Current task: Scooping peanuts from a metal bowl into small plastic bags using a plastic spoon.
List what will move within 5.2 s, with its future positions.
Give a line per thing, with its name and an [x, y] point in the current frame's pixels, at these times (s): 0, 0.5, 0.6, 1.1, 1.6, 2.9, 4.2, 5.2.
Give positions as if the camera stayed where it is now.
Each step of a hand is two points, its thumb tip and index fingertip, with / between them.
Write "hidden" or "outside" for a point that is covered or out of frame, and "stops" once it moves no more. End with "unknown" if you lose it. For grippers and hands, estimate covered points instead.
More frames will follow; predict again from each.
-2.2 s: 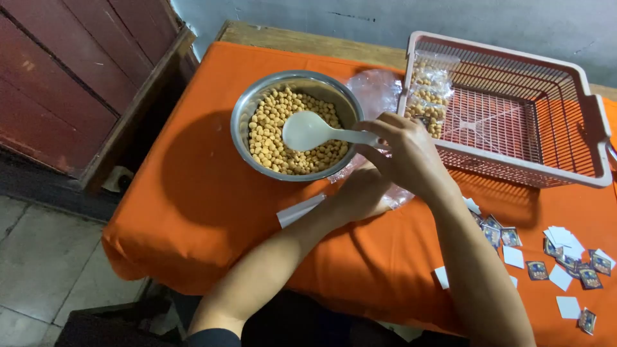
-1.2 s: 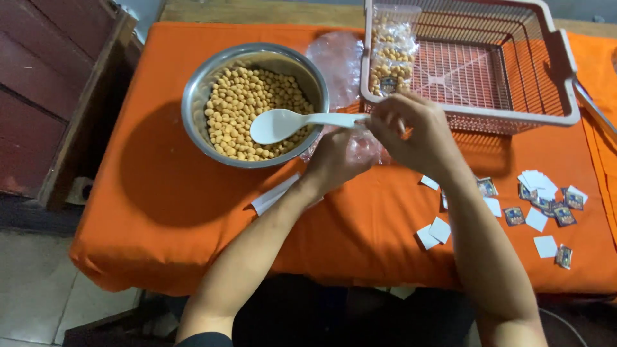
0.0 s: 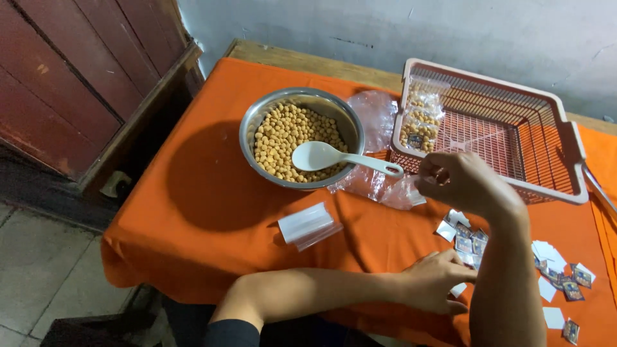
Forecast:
white plastic spoon: [340, 157] [340, 157] [340, 157] [340, 157] [340, 157] [341, 149] [351, 133] [437, 149]
small clear plastic bag: [405, 191] [408, 187] [416, 187] [434, 187] [415, 208] [394, 193] [376, 181] [385, 172]
left hand: [463, 311]/[488, 287] [474, 293]/[486, 286] [467, 264]/[478, 263] [419, 214]/[414, 223] [426, 234]/[404, 195] [410, 211]/[409, 189] [390, 191]/[391, 181] [399, 187]/[395, 172]
right hand: [423, 184]/[423, 184] [434, 181]/[440, 184] [438, 184]/[439, 183] [460, 181]/[464, 179] [437, 205]/[430, 206] [409, 158]/[410, 144] [387, 127]/[376, 121] [480, 168]/[473, 158]

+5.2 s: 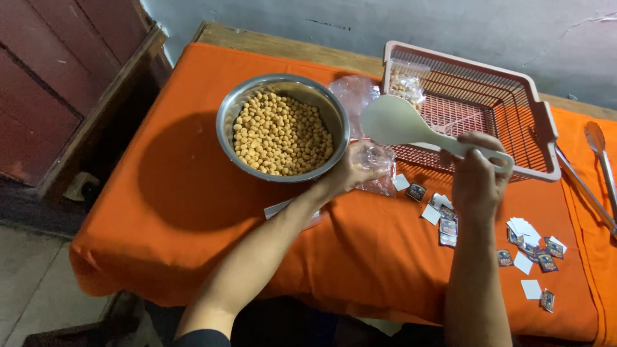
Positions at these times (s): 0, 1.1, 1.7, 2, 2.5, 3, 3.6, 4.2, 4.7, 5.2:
white plastic spoon: [426, 134] [359, 132] [428, 133] [433, 137] [439, 135] [312, 161] [366, 129] [428, 123] [419, 118] [338, 149]
small clear plastic bag: [373, 159] [372, 163] [371, 163] [373, 163] [372, 160] [374, 156] [369, 160] [368, 156] [368, 159] [360, 170]
left hand: [387, 173]/[382, 158] [387, 173]/[378, 150] [391, 174]/[387, 151] [387, 171]/[380, 147] [387, 173]/[384, 156] [384, 177]/[375, 141] [388, 177]/[371, 139] [387, 170]/[380, 145] [389, 173]/[377, 147] [385, 165]/[373, 166]
right hand: [468, 151]/[461, 141] [391, 138]/[381, 130] [484, 129]/[471, 123] [489, 138]/[472, 137] [498, 140]/[481, 139] [336, 170]/[327, 162] [398, 137]/[390, 129] [486, 124]/[469, 122] [469, 132]/[453, 130] [369, 153]/[355, 147]

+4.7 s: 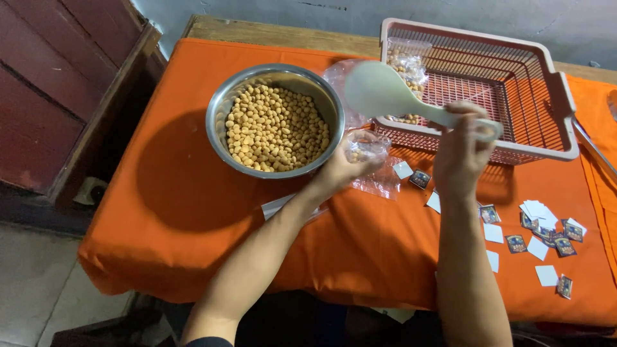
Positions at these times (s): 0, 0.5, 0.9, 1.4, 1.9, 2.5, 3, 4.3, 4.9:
white plastic spoon: [415, 106] [329, 146] [355, 127] [425, 116] [429, 113] [318, 151] [377, 119] [435, 127] [310, 153]
left hand: [388, 165]/[375, 138] [387, 155]/[375, 156] [377, 161]/[363, 136] [392, 170]/[380, 133] [389, 172]/[380, 137] [381, 167]/[367, 141] [382, 168]/[374, 142] [380, 168]/[379, 142] [371, 161]/[368, 145]
right hand: [471, 117]/[454, 117] [363, 148]/[348, 142] [395, 132]/[382, 124] [480, 114]/[466, 110] [487, 122]/[473, 118] [346, 154]/[338, 144] [423, 120]/[413, 113] [505, 121]/[477, 128] [334, 164]/[322, 147]

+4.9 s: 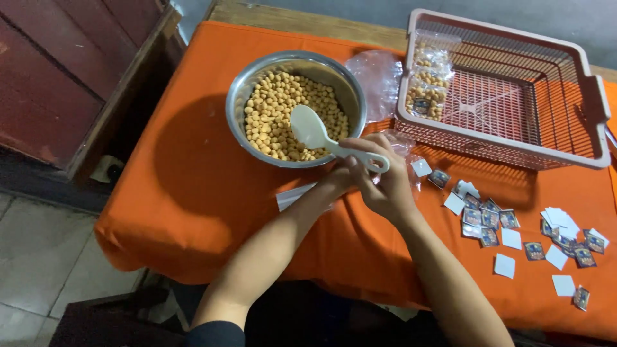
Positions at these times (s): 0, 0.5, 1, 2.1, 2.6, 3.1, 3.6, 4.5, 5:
white plastic spoon: [330, 145] [326, 143] [353, 133] [450, 144] [348, 140] [358, 133] [382, 122] [461, 120] [326, 149]
small clear plastic bag: [397, 146] [398, 148] [375, 156] [386, 160] [376, 165] [379, 154] [381, 154] [386, 150] [395, 145]
left hand: [390, 157]/[387, 140] [393, 164]/[388, 141] [398, 170]/[390, 139] [403, 170]/[406, 152] [401, 169]/[386, 140] [407, 167]/[399, 148] [398, 165]/[388, 135] [397, 165]/[394, 138] [378, 164]/[378, 151]
right hand: [353, 157]/[343, 139] [353, 154]/[343, 138] [392, 138]/[383, 130] [509, 147]/[492, 150] [374, 160]/[361, 142] [398, 136]/[385, 127] [423, 131]/[412, 117] [533, 126]/[505, 125] [350, 157]/[338, 147]

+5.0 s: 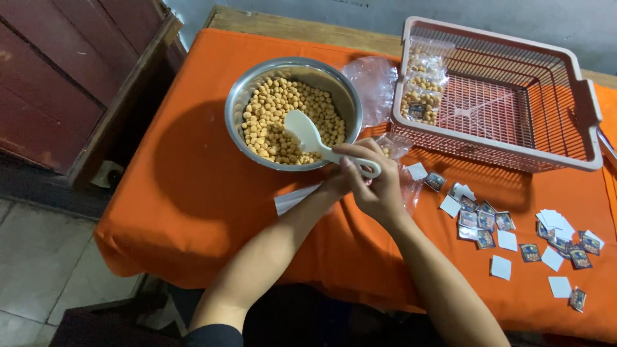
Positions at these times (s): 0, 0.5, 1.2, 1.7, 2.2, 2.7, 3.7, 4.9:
white plastic spoon: [323, 150] [363, 131] [446, 128] [373, 123] [349, 142] [380, 124] [455, 127] [374, 132]
small clear plastic bag: [391, 147] [378, 157] [384, 152] [376, 149] [375, 161] [381, 152] stops
left hand: [375, 166]/[375, 153] [398, 167]/[383, 142] [394, 157]/[394, 139] [391, 167]/[385, 139] [385, 171]/[387, 158] [392, 171]/[380, 134] [389, 170]/[392, 142] [393, 171]/[385, 146]
right hand: [346, 158]/[334, 148] [410, 133]/[402, 127] [510, 124]/[484, 127] [405, 148]/[397, 132] [388, 144]/[370, 133] [425, 132]/[408, 118] [526, 131]/[494, 128] [421, 133]/[411, 128]

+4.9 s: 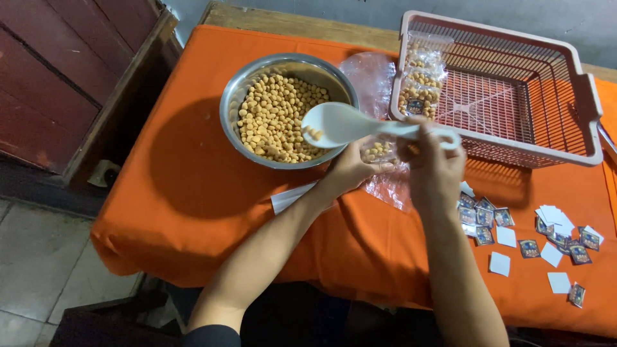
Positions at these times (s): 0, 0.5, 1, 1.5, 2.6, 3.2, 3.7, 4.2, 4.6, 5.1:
white plastic spoon: [373, 126] [455, 117] [451, 109] [326, 152] [440, 112] [449, 127] [348, 136] [329, 143] [354, 129] [440, 115]
small clear plastic bag: [379, 151] [387, 151] [386, 150] [391, 143] [380, 147] [381, 150] [368, 159] [374, 162] [379, 163] [385, 156]
left hand: [393, 166]/[384, 141] [402, 168]/[404, 148] [401, 173]/[397, 139] [361, 153]/[376, 150] [397, 170]/[391, 135] [393, 166]/[395, 140] [395, 156]/[390, 140] [384, 167]/[378, 162] [400, 182]/[388, 163] [408, 170]/[409, 150]
right hand: [422, 127]/[411, 122] [524, 111]/[497, 113] [507, 128]/[490, 119] [353, 155]/[340, 143] [499, 115]/[483, 108] [522, 126]/[496, 126] [376, 150]/[366, 135] [361, 142]/[348, 141] [402, 125]/[391, 121] [502, 112]/[481, 108]

